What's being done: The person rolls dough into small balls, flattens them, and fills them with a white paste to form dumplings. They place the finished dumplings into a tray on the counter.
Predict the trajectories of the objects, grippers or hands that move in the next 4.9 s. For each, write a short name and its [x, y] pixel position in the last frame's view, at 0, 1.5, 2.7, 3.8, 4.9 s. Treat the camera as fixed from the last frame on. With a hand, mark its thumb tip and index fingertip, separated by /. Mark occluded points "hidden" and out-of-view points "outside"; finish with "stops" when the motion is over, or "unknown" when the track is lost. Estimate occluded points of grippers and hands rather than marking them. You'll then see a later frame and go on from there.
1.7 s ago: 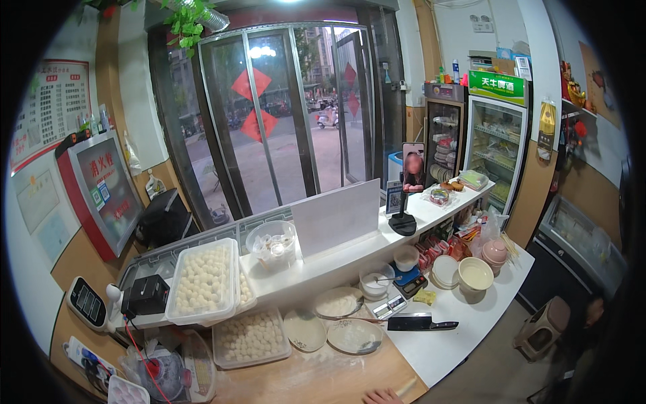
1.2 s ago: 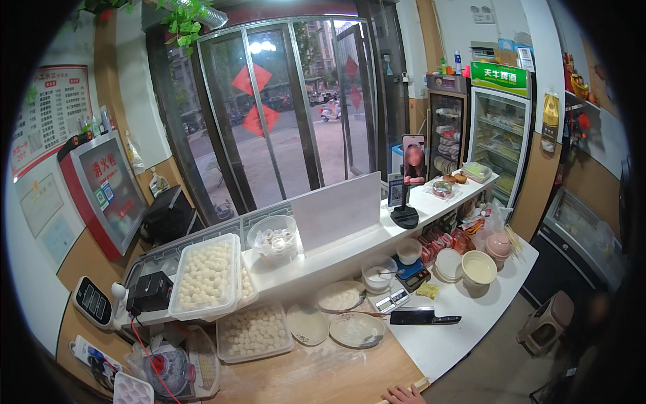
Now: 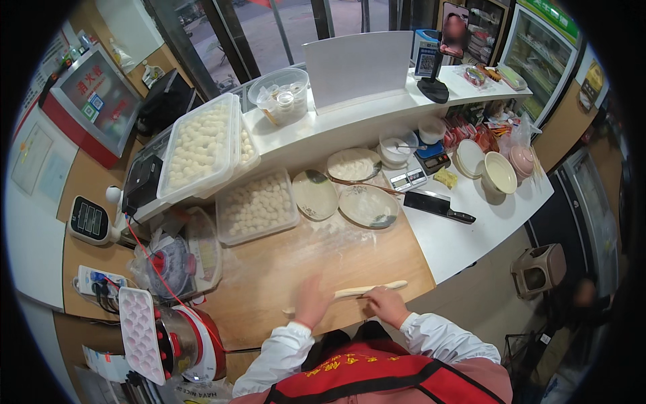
long dough rope: [350, 292] [347, 292] [339, 276] [312, 287] [315, 303]
left hand: [332, 294]/[322, 276] [308, 309]/[299, 293] [332, 270]/[342, 283] [293, 263]/[318, 258] [304, 266]/[326, 262]
right hand: [368, 303]/[365, 295] [383, 289]/[383, 272] [341, 285]/[337, 272] [330, 277]/[327, 271] [321, 291]/[319, 280]

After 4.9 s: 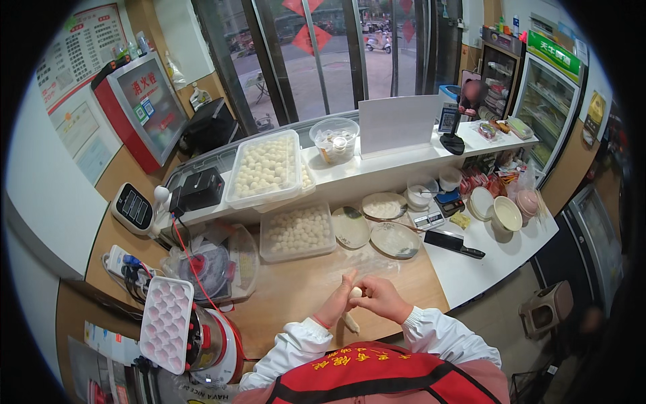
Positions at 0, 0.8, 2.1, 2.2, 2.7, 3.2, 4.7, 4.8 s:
long dough rope: [350, 309] [345, 312] [349, 307] [353, 299] [358, 305] [347, 304] [340, 290] [340, 288]
small dough piece: hidden [391, 279] [387, 299] [387, 299] [387, 299] [387, 299] [387, 299] hidden
left hand: [346, 275]/[361, 277] [340, 282]/[345, 299] [342, 277]/[358, 285] [344, 275]/[362, 279] [356, 288]/[365, 300] [340, 277]/[343, 294] [334, 276]/[342, 294] [332, 273]/[347, 291]
right hand: [357, 298]/[355, 290] [383, 284]/[384, 280] [377, 280]/[376, 276] [366, 292]/[366, 284] [356, 299]/[359, 291] [383, 274]/[377, 276] [392, 297]/[393, 290] [383, 291]/[383, 282]

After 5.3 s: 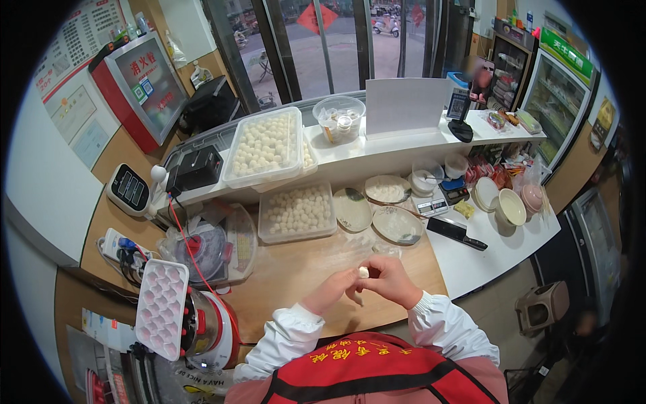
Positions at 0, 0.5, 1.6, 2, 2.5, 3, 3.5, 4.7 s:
long dough rope: [357, 283] [360, 304] [355, 291] [368, 280] [365, 300] [352, 280] [372, 279] [374, 284]
left hand: [353, 265]/[367, 275] [349, 268]/[352, 285] [350, 262]/[360, 276] [365, 265]/[378, 273] [361, 274]/[361, 290] [346, 258]/[362, 275] [370, 269]/[377, 281] [369, 274]/[376, 291]
right hand: [355, 283]/[358, 273] [374, 270]/[376, 269] [384, 265]/[382, 264] [368, 282]/[368, 272] [377, 277]/[380, 272] [386, 266]/[386, 261] [371, 282]/[371, 271] [371, 290]/[370, 278]

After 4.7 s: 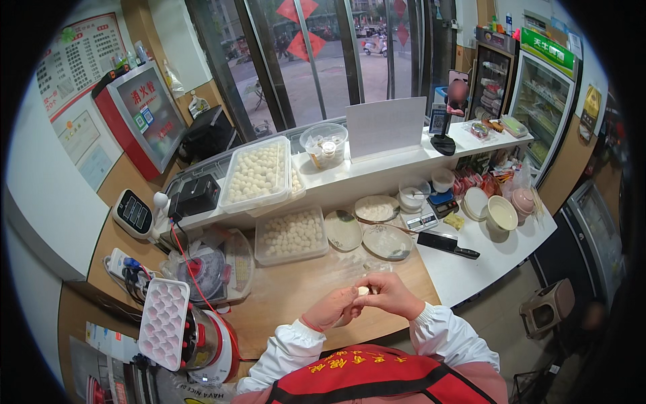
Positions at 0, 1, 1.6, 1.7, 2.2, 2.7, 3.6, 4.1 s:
long dough rope: [359, 296] [359, 296] [332, 290] [335, 290] [352, 290] [360, 302] stops
small dough piece: hidden hidden [402, 283] [398, 291] [370, 317] stops
left hand: [355, 287]/[363, 302] [357, 283]/[371, 295] [328, 276]/[333, 293] [328, 273]/[341, 290] [337, 269]/[352, 268] [358, 284]/[364, 303] [358, 279]/[372, 290] [362, 287]/[366, 302]
right hand: [357, 301]/[356, 290] [358, 300]/[359, 288] [396, 284]/[395, 285] [393, 291]/[393, 292] [352, 294]/[353, 285] [360, 298]/[361, 291] [360, 302]/[357, 291] [362, 299]/[363, 291]

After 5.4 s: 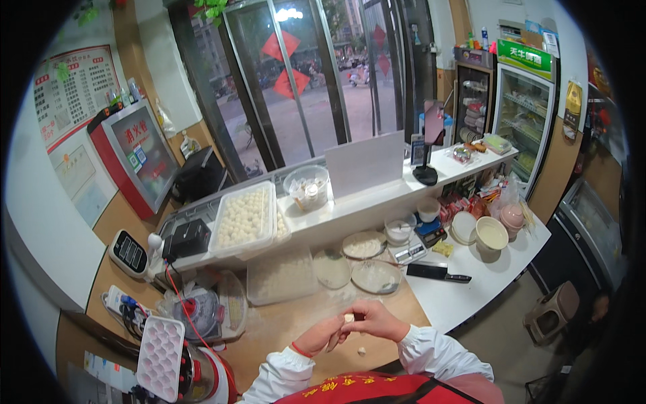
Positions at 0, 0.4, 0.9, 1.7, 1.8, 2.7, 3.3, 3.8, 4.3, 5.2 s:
long dough rope: [347, 321] [351, 327] [344, 326] [324, 339] [321, 326] [349, 331] [325, 326] [339, 326] [349, 328] [349, 329]
left hand: [340, 315]/[347, 331] [346, 316]/[351, 331] [324, 307]/[342, 302] [317, 320]/[329, 335] [313, 311]/[333, 323] [345, 322]/[350, 334] [316, 310]/[334, 321] [325, 310]/[340, 308] [341, 324]/[348, 337] [343, 324]/[359, 323]
right hand: [344, 327]/[340, 315] [347, 327]/[348, 323] [347, 330]/[343, 319] [373, 308]/[374, 310] [376, 305]/[369, 309] [345, 332]/[349, 325] [376, 322]/[379, 316] [339, 331]/[338, 322] [342, 339]/[341, 328] [343, 340]/[341, 327]

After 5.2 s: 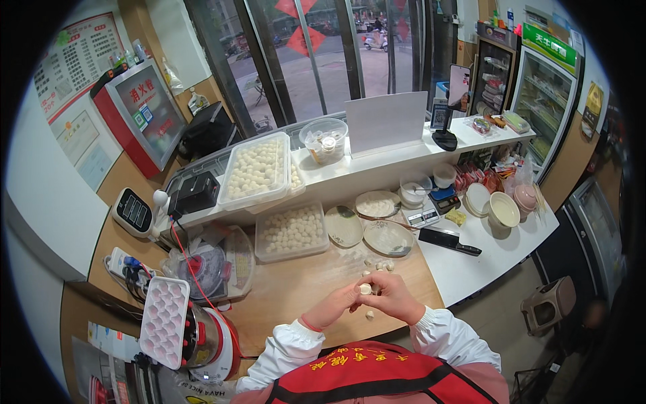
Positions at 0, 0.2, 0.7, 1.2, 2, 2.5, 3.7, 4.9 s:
long dough rope: [363, 291] [362, 293] [347, 284] [366, 292] [345, 285] [361, 286] hidden hidden
left hand: [358, 285]/[373, 285] [356, 287]/[367, 301] [336, 274]/[354, 284] [359, 285]/[364, 300] [340, 275]/[356, 278] [354, 280]/[354, 267] [326, 285]/[329, 295] [295, 311]/[293, 307]
right hand: [356, 302]/[355, 288] [357, 301]/[358, 290] [388, 275]/[382, 276] [359, 301]/[360, 288] [394, 288]/[394, 283] [355, 294]/[355, 285] [392, 285]/[388, 288] [389, 281]/[392, 278]

